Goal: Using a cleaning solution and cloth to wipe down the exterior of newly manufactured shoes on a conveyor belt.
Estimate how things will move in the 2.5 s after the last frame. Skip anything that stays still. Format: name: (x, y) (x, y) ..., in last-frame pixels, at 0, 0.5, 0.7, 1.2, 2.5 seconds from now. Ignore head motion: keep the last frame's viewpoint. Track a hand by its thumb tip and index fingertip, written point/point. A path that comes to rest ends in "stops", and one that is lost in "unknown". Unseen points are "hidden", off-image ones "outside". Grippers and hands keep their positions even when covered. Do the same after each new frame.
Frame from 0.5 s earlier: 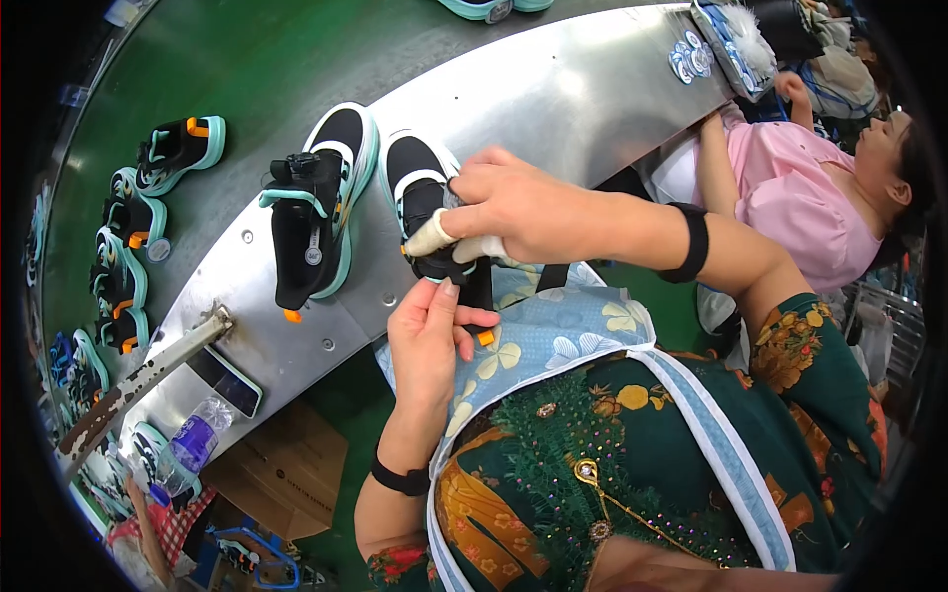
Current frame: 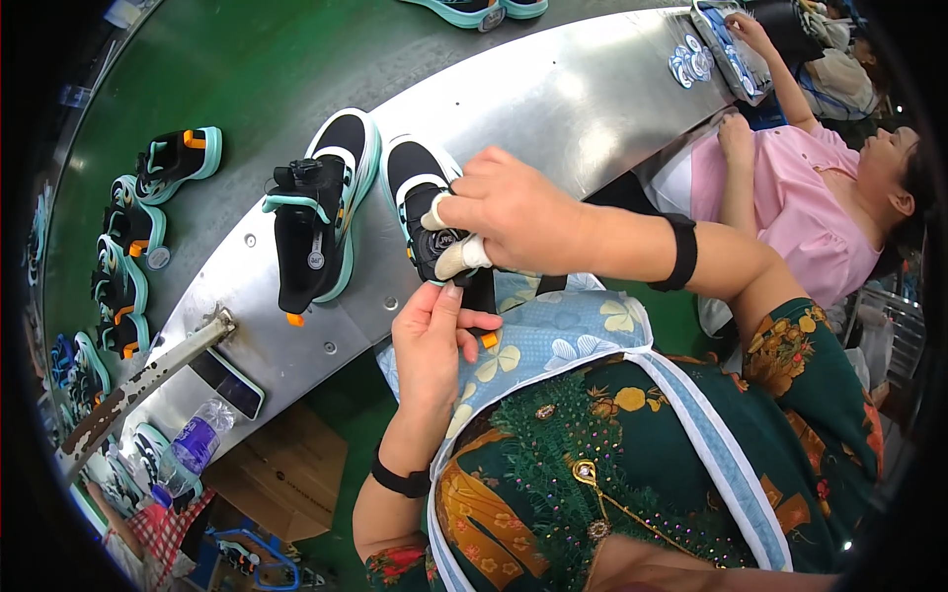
black and mint sneaker: (434, 237) (447, 230) (442, 210) (539, 119) (539, 119)
black and mint sneaker: (321, 210) (321, 210) (320, 203) (398, 252) (411, 228)
left hand: (451, 281)/(472, 279) (309, 306)/(308, 280) (299, 232)/(276, 204) (358, 279)/(356, 262) (437, 272)/(458, 272)
right hand: (454, 258)/(434, 226) (503, 245)/(458, 157) (490, 222)/(432, 186) (420, 260)/(371, 250) (437, 240)/(419, 221)

